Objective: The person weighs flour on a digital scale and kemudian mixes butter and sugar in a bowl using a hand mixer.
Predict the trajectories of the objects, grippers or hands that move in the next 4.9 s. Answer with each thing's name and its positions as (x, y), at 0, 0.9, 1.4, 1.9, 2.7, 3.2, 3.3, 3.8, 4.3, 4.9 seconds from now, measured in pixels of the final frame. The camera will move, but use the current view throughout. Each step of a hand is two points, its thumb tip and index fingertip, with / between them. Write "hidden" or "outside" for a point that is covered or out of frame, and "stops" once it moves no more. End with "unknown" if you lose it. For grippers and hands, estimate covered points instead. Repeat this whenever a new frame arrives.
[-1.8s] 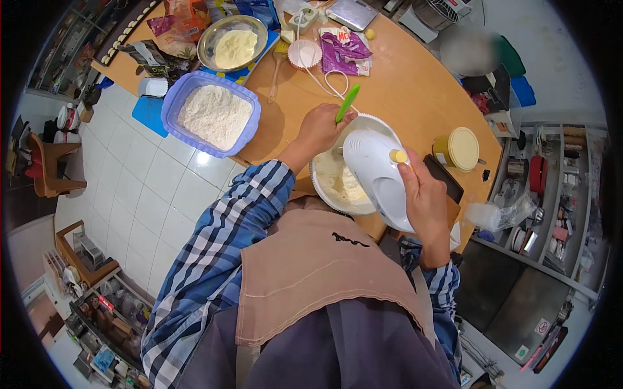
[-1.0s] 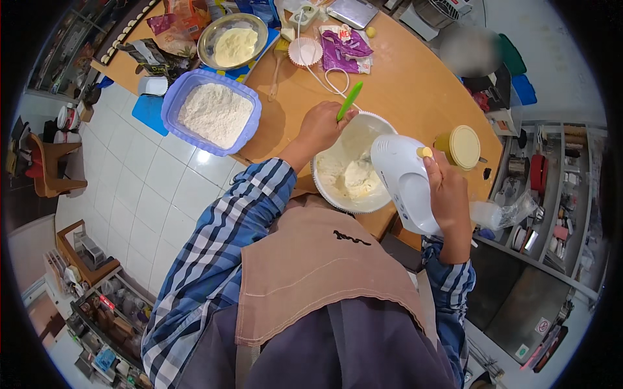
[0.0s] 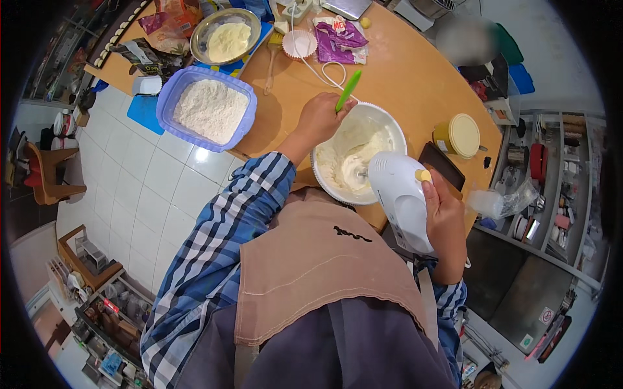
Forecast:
white electric hand mixer: (402, 197) (385, 201) (366, 186) (368, 169) (393, 167) (399, 186) (400, 189) (401, 189) (392, 165) (380, 163)
right hand: (426, 183)/(430, 173) (408, 201)/(412, 187) (385, 188)/(394, 171) (387, 164)/(395, 150) (415, 154)/(421, 141) (421, 177)/(426, 163) (422, 183)/(428, 170) (424, 182)/(429, 173) (403, 178)/(424, 145) (391, 175)/(409, 140)

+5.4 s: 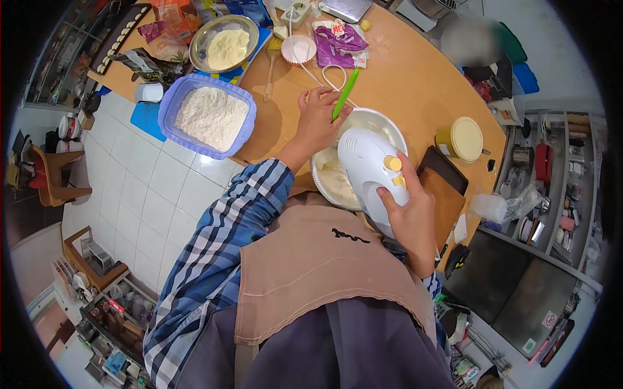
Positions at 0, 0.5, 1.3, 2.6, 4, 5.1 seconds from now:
white electric hand mixer: (373, 176) (368, 183) (367, 197) (402, 188) (379, 174) (384, 208)
right hand: (382, 191)/(400, 153) (375, 201)/(393, 161) (373, 222)/(390, 179) (406, 189)/(426, 162) (376, 180)/(406, 158) (384, 219)/(414, 196)

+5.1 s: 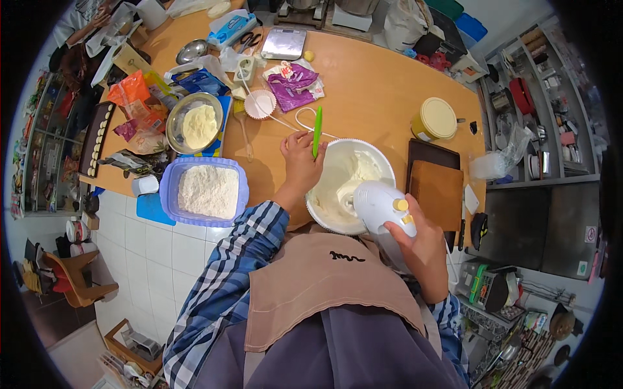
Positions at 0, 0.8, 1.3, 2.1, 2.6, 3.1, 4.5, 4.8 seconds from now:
white electric hand mixer: (385, 217) (361, 198) (378, 222) (375, 184) (393, 194) (392, 224) (361, 197) (372, 199)
right hand: (388, 226)/(407, 195) (362, 206)/(381, 175) (381, 234)/(398, 201) (378, 184)/(397, 159) (397, 190)/(413, 165) (396, 231)/(414, 203) (367, 203)/(385, 174) (400, 190)/(397, 179)

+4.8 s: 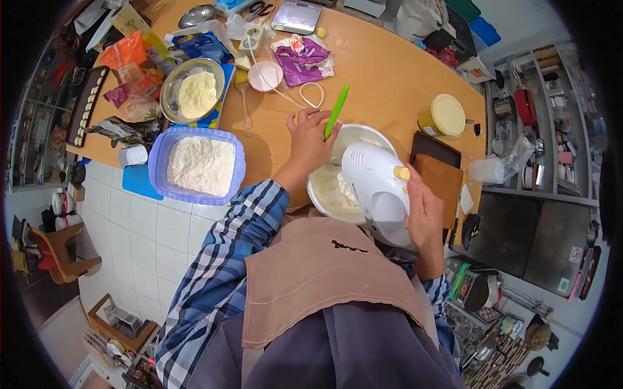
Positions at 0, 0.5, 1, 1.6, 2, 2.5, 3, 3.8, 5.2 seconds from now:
white electric hand mixer: (378, 189) (391, 197) (383, 215) (377, 177) (399, 178) (408, 208) (382, 205) (392, 188) (364, 191)
right hand: (409, 183)/(405, 172) (421, 186)/(420, 177) (397, 224)/(408, 199) (382, 187)/(406, 156) (406, 176)/(426, 153) (416, 207)/(431, 185) (388, 218)/(409, 191) (403, 186)/(419, 168) (372, 202)/(391, 174)

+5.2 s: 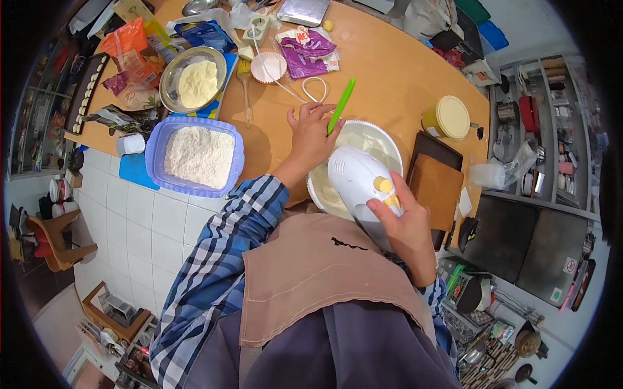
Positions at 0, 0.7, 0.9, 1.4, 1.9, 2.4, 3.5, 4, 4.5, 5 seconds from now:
white electric hand mixer: (364, 191) (381, 212) (397, 213) (388, 185) (400, 198) (388, 219) (401, 180) (394, 206) (379, 196) (365, 191)
right hand: (372, 202)/(392, 175) (391, 224)/(406, 194) (407, 215)/(421, 193) (396, 187)/(414, 166) (411, 197)/(426, 179) (396, 229)/(416, 204) (412, 175)/(428, 158) (403, 211)/(420, 189) (387, 206)/(409, 183) (373, 201)/(392, 176)

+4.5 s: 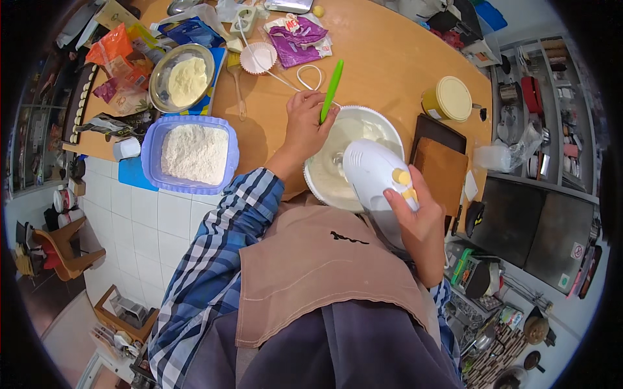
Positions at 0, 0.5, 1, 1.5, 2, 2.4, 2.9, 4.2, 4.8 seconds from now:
white electric hand mixer: (379, 185) (364, 179) (363, 185) (362, 190) (383, 207) (374, 183) (392, 176) (374, 177) (387, 206)
right hand: (388, 195)/(410, 169) (372, 190)/(393, 163) (369, 199)/(391, 168) (371, 208)/(391, 175) (389, 224)/(411, 191) (380, 194)/(401, 164) (401, 174)/(420, 154) (383, 183)/(403, 161) (393, 222)/(416, 190)

